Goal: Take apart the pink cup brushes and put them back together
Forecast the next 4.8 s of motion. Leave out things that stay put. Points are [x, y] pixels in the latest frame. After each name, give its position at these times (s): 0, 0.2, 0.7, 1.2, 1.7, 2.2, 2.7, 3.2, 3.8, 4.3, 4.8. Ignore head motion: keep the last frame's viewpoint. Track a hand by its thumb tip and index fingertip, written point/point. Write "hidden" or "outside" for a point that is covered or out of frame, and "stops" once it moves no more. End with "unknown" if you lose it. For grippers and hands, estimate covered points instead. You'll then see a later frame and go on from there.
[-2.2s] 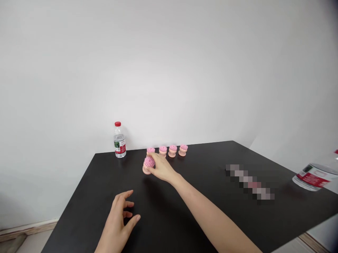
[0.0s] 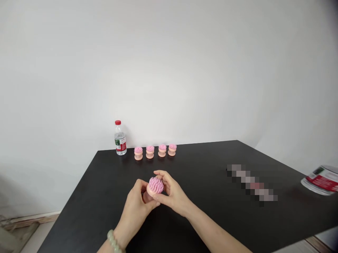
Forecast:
pink bristle brush head: [156, 186] [159, 189] [158, 195] [161, 197] [165, 194] [180, 200] [197, 168] [192, 167] stops
clear plastic brush cup: [149, 194] [150, 197] [149, 203] [152, 206] [155, 203] [166, 217] [160, 196] [162, 197] [161, 194] [162, 200] [159, 196]
peach brush base cap: [168, 173] [162, 181] [144, 206] [147, 205] [151, 205] [162, 223] [159, 200] [161, 202] [169, 195] [170, 200] [168, 199]
left hand: [157, 200]/[152, 193] [155, 199]/[152, 195] [154, 207]/[150, 200] [157, 208]/[152, 204] [165, 206]/[158, 203] [167, 211]/[172, 217] [166, 200]/[163, 190] [168, 200]/[166, 192] [166, 194]/[163, 190] [168, 197]/[165, 199] [163, 187]/[162, 201]
right hand: [153, 199]/[153, 175] [154, 203]/[154, 184] [159, 221]/[154, 181] [158, 215]/[155, 185] [162, 211]/[158, 185] [177, 214]/[172, 202] [194, 173]/[194, 162] [190, 174]/[192, 161] [161, 212]/[164, 189] [163, 210]/[165, 193] [166, 208]/[165, 196]

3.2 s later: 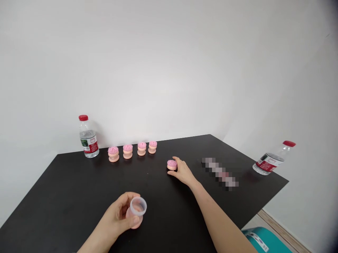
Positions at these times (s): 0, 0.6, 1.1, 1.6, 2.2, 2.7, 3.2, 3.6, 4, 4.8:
clear plastic brush cup: [137, 209] [137, 206] [134, 215] [131, 211] [131, 206] [143, 199] [156, 172] [157, 169] [159, 170] [162, 170]
peach brush base cap: [134, 219] [144, 207] [145, 215] [142, 214] [163, 177] [163, 171] [166, 171] stops
left hand: [143, 214]/[142, 200] [141, 205]/[139, 199] [144, 208]/[140, 210] [138, 198]/[137, 214] [139, 206]/[134, 190] [142, 204]/[146, 189] [154, 177]/[154, 167] [156, 175]/[155, 164] [159, 178]/[156, 161] [159, 177]/[160, 161]
right hand: [170, 172]/[172, 158] [136, 227]/[140, 196] [137, 227]/[141, 204] [141, 222]/[140, 207] [162, 182]/[159, 170] [162, 177]/[159, 166] [167, 180]/[167, 159] [172, 173]/[167, 161] [177, 174]/[169, 161] [170, 179]/[169, 161]

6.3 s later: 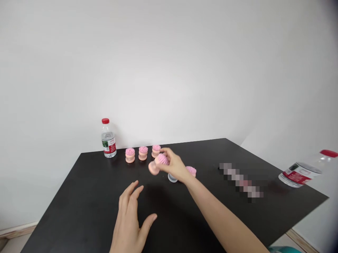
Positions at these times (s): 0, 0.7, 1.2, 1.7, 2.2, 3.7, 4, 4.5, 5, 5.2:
pink bristle brush head: [162, 161] [155, 201] [155, 203] [160, 214] [155, 206] [152, 182] [152, 187] stops
clear plastic brush cup: [156, 166] [145, 208] [144, 211] [147, 216] [143, 214] [138, 196] [140, 197] [149, 200] [138, 192] [138, 192]
peach brush base cap: [153, 169] hidden hidden [140, 218] [136, 216] [127, 201] [131, 202] [133, 204] [121, 192] [126, 194]
left hand: [147, 208]/[144, 189] [148, 210]/[145, 208] [152, 213]/[145, 209] [160, 230]/[147, 216] [153, 216]/[146, 212] [145, 204]/[138, 194] [147, 206]/[141, 194] [149, 205]/[143, 190] [121, 199]/[123, 188] [122, 200]/[131, 188]
right hand: [157, 165]/[159, 152] [147, 219]/[150, 200] [152, 221]/[149, 192] [158, 229]/[154, 215] [155, 236]/[146, 195] [151, 193]/[149, 172] [152, 193]/[151, 176] [149, 207]/[147, 193] [140, 197]/[132, 189] [138, 197]/[133, 186]

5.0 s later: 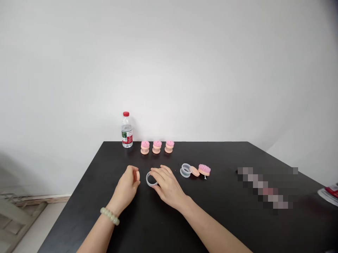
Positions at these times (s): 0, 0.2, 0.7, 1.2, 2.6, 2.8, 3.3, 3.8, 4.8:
pink bristle brush head: [170, 144] [170, 144] [170, 144] [170, 144] [164, 185] [166, 189] [167, 189] [168, 188] [145, 179]
clear plastic brush cup: [169, 148] [169, 148] [169, 148] [169, 148] [153, 191] [155, 195] [155, 194] [155, 194] [109, 187]
peach brush base cap: [168, 150] [168, 150] [168, 150] [168, 150] hidden [150, 198] [149, 196] [150, 196] [111, 187]
left hand: [137, 181]/[139, 173] [137, 183]/[146, 175] [141, 181]/[146, 174] [140, 184]/[141, 168] [159, 191]/[158, 184] [161, 196]/[159, 190] [163, 196]/[158, 191] [165, 198]/[158, 191] [106, 203]/[121, 176]
right hand: [154, 183]/[148, 174] [151, 183]/[148, 172] [162, 174]/[160, 162] [176, 162]/[176, 153] [161, 197]/[160, 180] [162, 200]/[163, 186] [165, 201]/[161, 182] [163, 206]/[161, 176] [143, 191]/[140, 172]

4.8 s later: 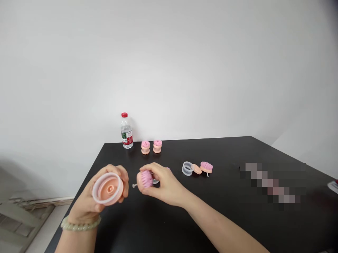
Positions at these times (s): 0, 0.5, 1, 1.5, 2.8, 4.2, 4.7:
pink bristle brush head: [145, 180] [116, 179] [119, 174] stops
clear plastic brush cup: [108, 189] [93, 171] [110, 190] [128, 200] [120, 200] [92, 180] [91, 177]
peach brush base cap: [110, 190] [93, 173] [104, 196] [120, 203] [130, 201] [127, 205] [104, 180]
left hand: [103, 206]/[118, 178] [102, 174]/[98, 165] [117, 197]/[113, 181] [134, 207]/[130, 190] [126, 199]/[130, 194] [95, 180]/[91, 172] [95, 175]/[92, 169]
right hand: [142, 191]/[139, 173] [121, 185]/[113, 177] [128, 192]/[120, 177] [124, 211]/[126, 194] [121, 236]/[133, 180] [128, 212]/[123, 191] [100, 191]/[101, 176]

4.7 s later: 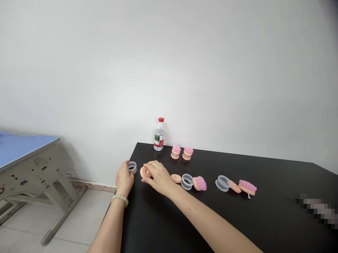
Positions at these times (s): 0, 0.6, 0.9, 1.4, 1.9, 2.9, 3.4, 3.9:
clear plastic brush cup: [132, 167] [134, 168] [134, 168] [135, 167] [135, 167] [141, 167] stops
pink bristle brush head: [188, 151] [188, 151] [188, 151] [188, 151] [188, 149] [198, 191] [196, 204] [193, 200]
clear brush cup with peach base: [186, 157] [186, 157] [186, 157] [186, 157] [186, 155] [185, 194] [180, 202] [178, 200]
left hand: [134, 167]/[131, 161] [136, 169]/[133, 163] [132, 174]/[131, 161] [138, 169]/[138, 156] [135, 168]/[135, 156] [189, 193]/[190, 191] [197, 219]/[183, 198] [192, 213]/[184, 197]
right hand: [142, 181]/[142, 168] [138, 179]/[143, 171] [141, 181]/[143, 169] [192, 158]/[193, 148] [185, 149]/[186, 146] [192, 201]/[189, 185] [194, 225]/[185, 193] [194, 223]/[185, 185]

